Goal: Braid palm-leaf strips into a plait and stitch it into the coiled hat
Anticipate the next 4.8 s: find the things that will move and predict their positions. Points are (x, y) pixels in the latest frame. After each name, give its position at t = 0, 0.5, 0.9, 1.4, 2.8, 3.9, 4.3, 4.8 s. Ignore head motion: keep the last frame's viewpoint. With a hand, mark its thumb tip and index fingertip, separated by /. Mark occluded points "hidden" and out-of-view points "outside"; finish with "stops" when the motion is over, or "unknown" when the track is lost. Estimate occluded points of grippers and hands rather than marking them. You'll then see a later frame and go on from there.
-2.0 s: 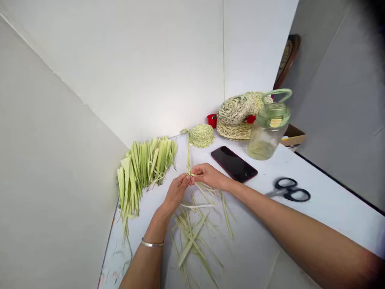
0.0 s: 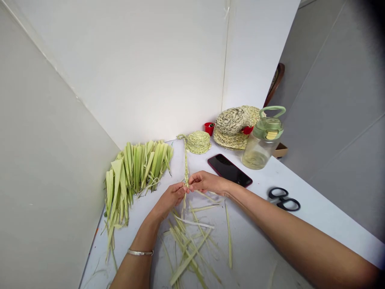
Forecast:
bunch of thin loose leaf strips: (188, 247) (188, 247) (188, 247) (188, 247) (201, 266) (191, 257) (195, 265) (191, 252)
narrow white strip: (195, 223) (195, 223) (195, 223) (195, 223) (195, 223) hidden hidden (201, 232)
left hand: (191, 185)/(188, 194) (192, 185)/(190, 194) (186, 186)/(184, 195) (185, 187)/(180, 196) (210, 224)/(211, 233) (157, 217)/(160, 215) (181, 252)/(191, 252) (194, 244)/(203, 236)
right hand: (189, 190)/(190, 191) (185, 184)/(190, 189) (184, 184)/(185, 186) (185, 183)/(188, 187) (182, 179)/(180, 178) (188, 188)/(189, 185) stops

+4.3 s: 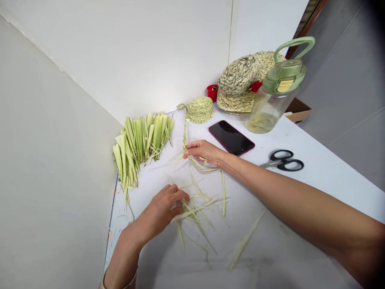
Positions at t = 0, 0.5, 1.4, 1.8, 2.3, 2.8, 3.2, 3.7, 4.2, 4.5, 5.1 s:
bunch of thin loose leaf strips: (191, 213) (184, 203) stops
short pale leaf strip: hidden hidden (160, 169) (165, 174) (147, 154) (181, 155) (182, 157) hidden hidden hidden hidden
left hand: (180, 204)/(188, 204) (186, 197)/(195, 192) (83, 148)/(109, 140) (169, 173)/(166, 174) (138, 147)/(141, 149) (188, 150)/(186, 152) (188, 150)/(184, 153) (187, 153)/(186, 161) (189, 152)/(185, 162) (188, 154)/(184, 164) (187, 155)/(187, 164)
right hand: (185, 155)/(187, 152) (185, 154)/(188, 153) (185, 154)/(187, 152) (185, 155)/(187, 153) (183, 149)/(185, 153) (183, 151)/(183, 153) (183, 152)/(185, 155) (184, 156)/(185, 155) (186, 155)/(187, 157) (193, 156)/(196, 159) (187, 157)/(188, 165)

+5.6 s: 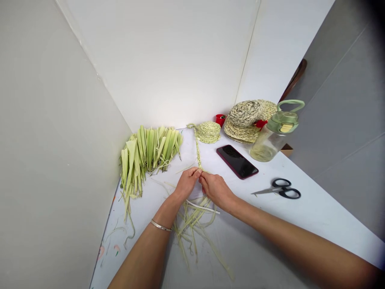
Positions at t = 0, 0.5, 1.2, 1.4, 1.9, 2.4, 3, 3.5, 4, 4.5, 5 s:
braided palm-leaf plait: (198, 152) (194, 146) (188, 137) (187, 132) (184, 132) (184, 135) (189, 146) (192, 151) (193, 150) (193, 148) (192, 145)
bunch of thin loose leaf strips: (191, 222) (191, 226) (215, 209) (222, 206) (211, 224) (218, 205) (208, 224) stops
slender pale leaf strip: hidden hidden (231, 171) (231, 171) (231, 171) (231, 171) (231, 171) (230, 172) (211, 180) (189, 183) (187, 185)
right hand: (200, 178)/(199, 186) (182, 185)/(170, 193) (196, 246)/(191, 218) (185, 229)/(176, 209) (197, 214)/(200, 224) (180, 245)/(170, 212) (242, 184)/(236, 190) (247, 158)/(247, 164) (215, 169)/(213, 177) (198, 167)/(199, 172) (198, 169)/(196, 172)

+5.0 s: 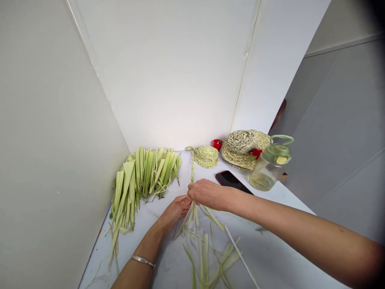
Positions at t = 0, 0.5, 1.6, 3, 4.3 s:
braided palm-leaf plait: (192, 171) (193, 171) (191, 181) (189, 182) (193, 178)
long pale green leaf strip: hidden hidden outside (230, 267) (191, 232)
right hand: (198, 197)/(196, 201) (199, 190)/(199, 194) (231, 263)/(242, 282) (248, 226)/(245, 221) (194, 198)/(196, 196)

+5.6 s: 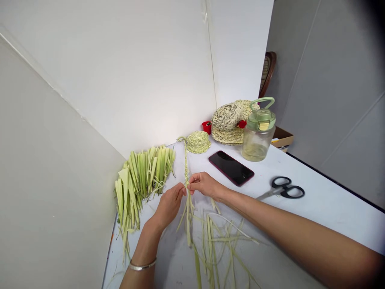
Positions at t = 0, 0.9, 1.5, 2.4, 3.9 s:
bunch of thin loose leaf strips: (212, 245) (212, 245) (212, 245) (213, 258) (211, 260)
long pale green leaf strip: (189, 218) (184, 210) hidden hidden hidden
pale green leaf strip: hidden hidden (202, 236) (202, 236) (185, 220)
left hand: (185, 188)/(186, 197) (178, 206)/(180, 208) (199, 215)/(200, 220) (199, 226)/(202, 230) (183, 197)/(184, 197)
right hand: (184, 185)/(189, 189) (188, 184)/(190, 181) stops

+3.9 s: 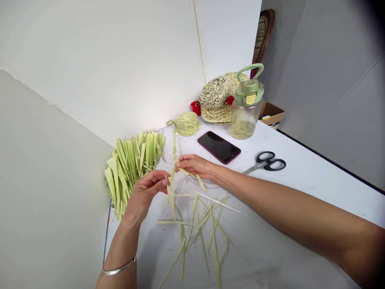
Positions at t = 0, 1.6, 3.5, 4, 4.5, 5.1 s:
braided palm-leaf plait: (174, 149) (174, 151) (168, 159) (166, 159) (165, 162) (167, 159)
bunch of thin loose leaf strips: (199, 229) (199, 229) (199, 229) (198, 227) (218, 235) (218, 229)
thin green leaf strip: hidden hidden hidden hidden (217, 245) (197, 237)
left hand: (168, 179)/(170, 178) (178, 171)/(176, 180) (173, 174)/(176, 181) stops
right hand: (176, 166)/(180, 164) (181, 171)/(184, 175) unknown

